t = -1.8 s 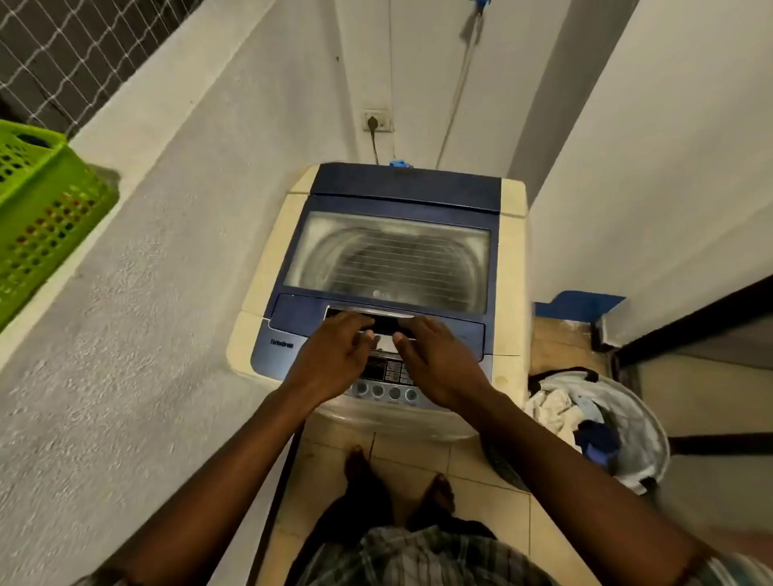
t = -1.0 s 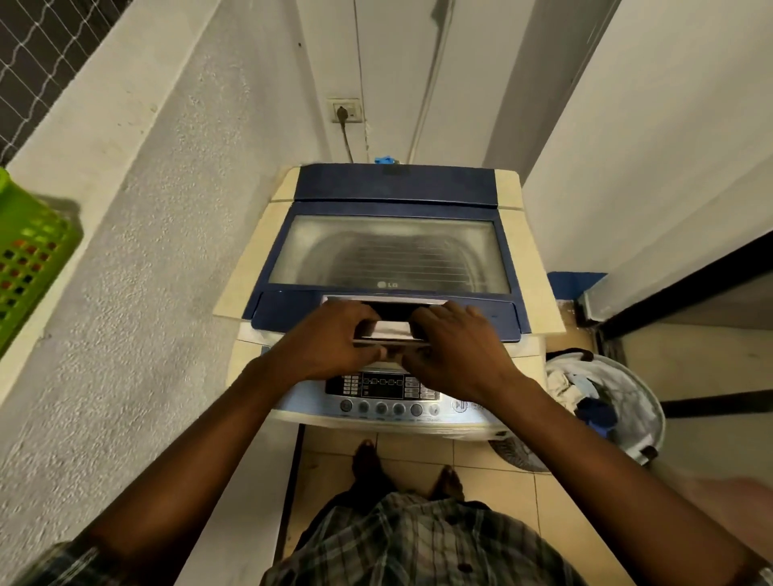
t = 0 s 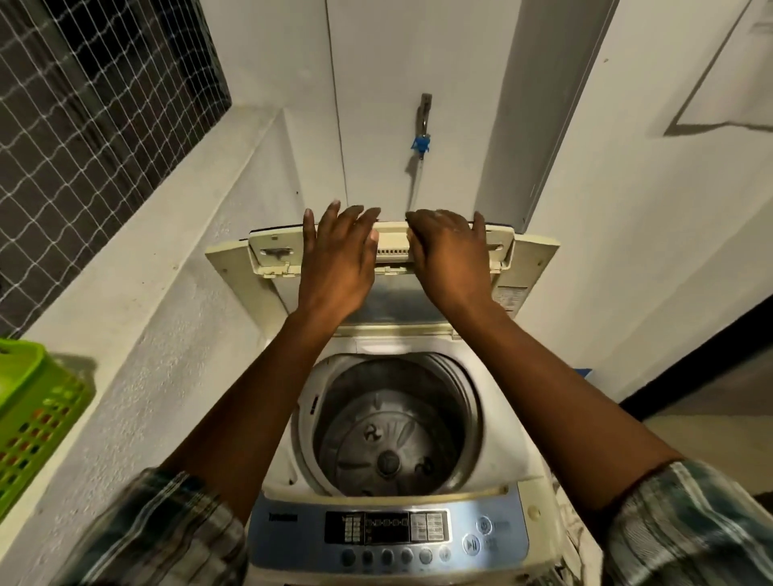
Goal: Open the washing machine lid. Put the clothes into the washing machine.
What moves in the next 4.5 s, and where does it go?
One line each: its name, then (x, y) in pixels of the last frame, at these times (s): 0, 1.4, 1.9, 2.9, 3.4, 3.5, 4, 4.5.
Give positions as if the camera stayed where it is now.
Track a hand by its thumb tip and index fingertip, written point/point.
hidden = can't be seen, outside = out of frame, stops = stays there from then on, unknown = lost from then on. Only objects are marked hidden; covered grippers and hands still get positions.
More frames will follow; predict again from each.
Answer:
washing machine lid: (389, 280) (351, 271) stops
bundle of white and blue clothes: (582, 538) (582, 538) (582, 538) (585, 532) (596, 530) (604, 526) (697, 515) outside
left hand: (371, 235)/(372, 212) (516, 430)/(506, 406) (663, 500)/(645, 479) (573, 514)/(540, 497) (596, 526)/(580, 511) (604, 525)/(583, 509) (704, 512)/(678, 484) outside/(748, 414)
right hand: (413, 234)/(411, 218) (539, 441)/(545, 409) (677, 509)/(673, 480) (599, 528)/(621, 507) (607, 532)/(607, 515) (619, 527)/(612, 513) (713, 532)/(709, 507) outside

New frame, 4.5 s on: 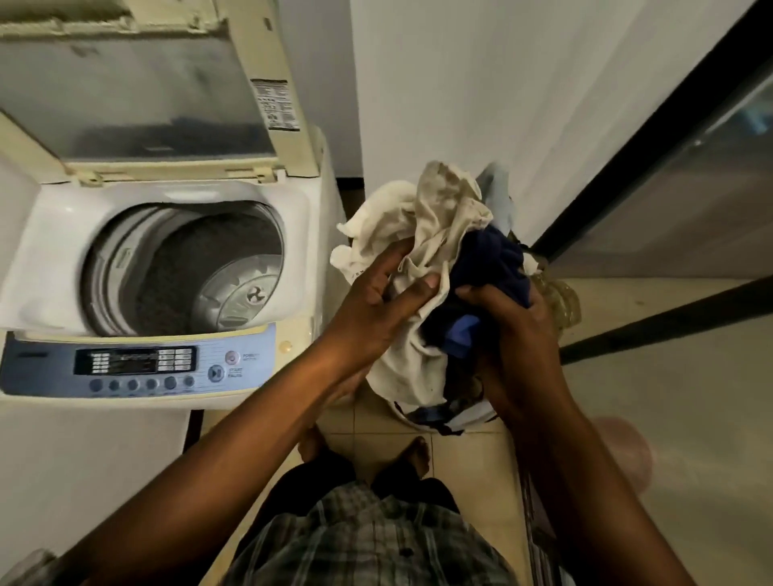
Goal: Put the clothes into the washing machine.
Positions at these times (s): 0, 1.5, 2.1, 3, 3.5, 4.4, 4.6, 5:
bundle of white and blue clothes: (444, 284) (235, 297) (222, 300) stops
bundle of blue plaid and black clothes: hidden hidden (431, 387) (431, 387) (429, 385) (455, 356) (455, 343) (404, 297)
left hand: (434, 272)/(430, 232) (125, 257)/(136, 243) (275, 276)/(284, 261) (442, 372)/(431, 351) (427, 382)/(417, 359) (439, 348)/(446, 336) (438, 329)/(447, 316) (366, 278)/(372, 250)
right hand: (460, 293)/(468, 268) (165, 256)/(165, 251) (328, 290)/(324, 281) (456, 381)/(462, 344) (445, 383)/(439, 353) (479, 356)/(480, 341) (488, 344)/(491, 327) (446, 287)/(455, 252)

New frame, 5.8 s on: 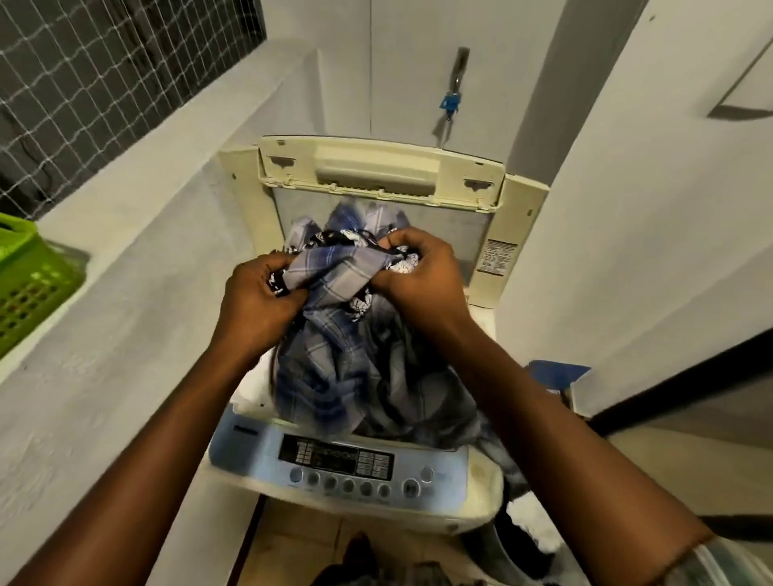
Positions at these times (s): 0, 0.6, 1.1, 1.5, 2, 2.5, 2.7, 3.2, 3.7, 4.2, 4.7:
bundle of blue plaid and black clothes: (356, 326) (388, 380) (472, 403) (471, 406) (369, 355) (376, 376) (385, 379) (368, 356) (372, 358) (372, 368) (363, 378)
left hand: (306, 291)/(314, 262) (359, 366)/(358, 330) (462, 425)/(469, 354) (458, 404)/(460, 390) (332, 306)/(336, 282) (311, 363)/(318, 332) (330, 375)/(339, 348) (384, 350)/(370, 311) (340, 329)/(337, 304) (324, 359)/(330, 330) (339, 340)/(335, 330)
right hand: (361, 268)/(379, 253) (389, 347)/(387, 325) (491, 440)/(498, 369) (505, 405)/(494, 394) (378, 301)/(372, 287) (473, 390)/(471, 339) (480, 361)/(472, 345) (357, 297)/(350, 287) (468, 403)/(466, 351) (416, 330)/(406, 326) (347, 339)/(328, 312)

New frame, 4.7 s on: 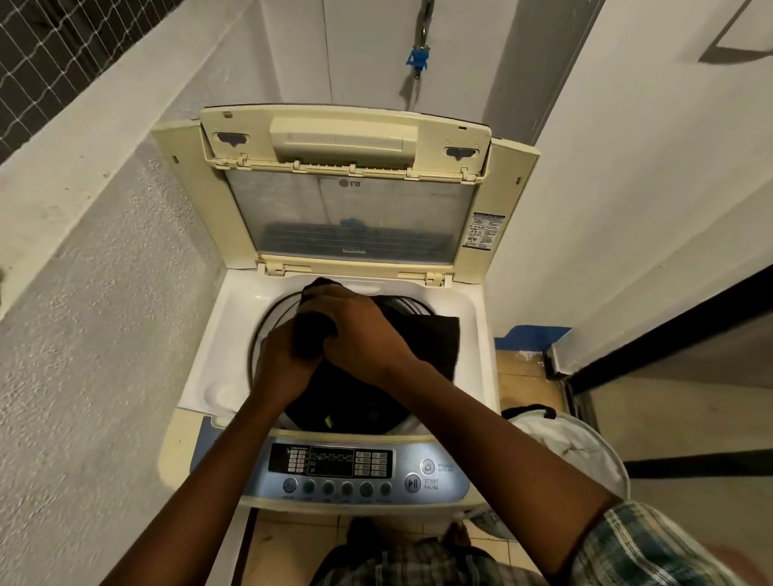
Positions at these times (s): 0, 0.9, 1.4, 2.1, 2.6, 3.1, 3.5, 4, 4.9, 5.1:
bundle of olive, black and white clothes: (522, 488) (522, 488) (522, 488) (522, 488) (505, 476) (502, 474) (525, 465) (575, 457) (744, 418) (692, 373)
left hand: (321, 337)/(316, 325) (453, 404)/(451, 369) (596, 478)/(595, 454) (544, 492)/(524, 452) (511, 497)/(484, 457) (487, 480)/(477, 455) (516, 474)/(510, 455) (559, 473)/(555, 443) (675, 422)/(681, 351) (594, 363)/(615, 286)
right hand: (331, 339)/(306, 310) (507, 405)/(506, 377) (638, 482)/(634, 451) (565, 496)/(557, 452) (520, 485)/(510, 444) (515, 468)/(509, 451) (542, 471)/(536, 462) (601, 476)/(594, 455) (760, 403)/(762, 378) (704, 349)/(727, 330)

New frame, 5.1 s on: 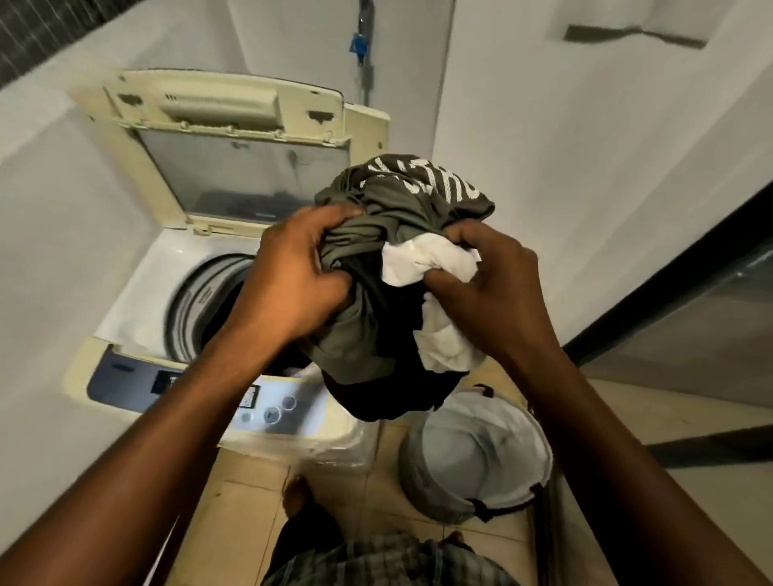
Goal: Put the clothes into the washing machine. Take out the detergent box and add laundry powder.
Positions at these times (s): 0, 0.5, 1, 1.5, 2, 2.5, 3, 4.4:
bundle of olive, black and white clothes: (399, 284) (243, 241) (280, 305) (297, 320) (296, 316) (278, 317) (253, 341) (253, 341)
left hand: (335, 277)/(360, 213) (177, 231)/(195, 178) (226, 313)/(238, 282) (282, 332)/(286, 306) (320, 322)/(316, 282) (248, 297)/(260, 281) (213, 301)/(219, 283) (258, 245)/(263, 252)
right hand: (429, 271)/(438, 251) (249, 234)/(250, 217) (269, 306)/(274, 295) (358, 318)/(376, 292) (365, 309)/(360, 302) (284, 293)/(274, 279) (268, 322)/(268, 305) (288, 249)/(287, 254)

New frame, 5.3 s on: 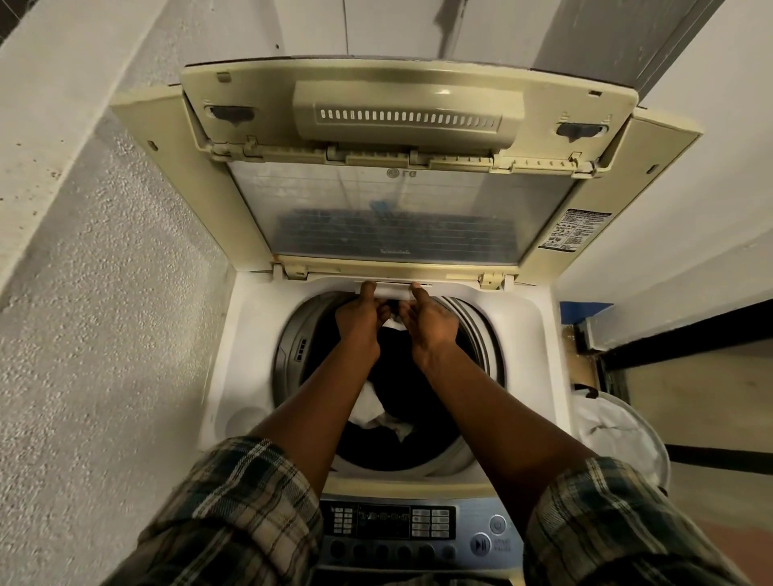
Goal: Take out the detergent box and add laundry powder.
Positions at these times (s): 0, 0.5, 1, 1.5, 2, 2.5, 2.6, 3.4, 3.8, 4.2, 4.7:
white detergent drawer: (393, 291) (393, 301) (393, 306) (390, 309) (390, 309) (390, 309) (390, 309) (390, 309) hidden hidden hidden
left hand: (376, 285)/(384, 298) (373, 309)/(383, 318) (369, 317)/(377, 324) (361, 372)/(357, 353) (248, 508)/(241, 477) outside outside unknown
right hand: (409, 288)/(407, 299) (411, 312)/(408, 317) (414, 323)/(410, 330) (407, 380)/(407, 363) (301, 492)/(287, 460) outside outside unknown

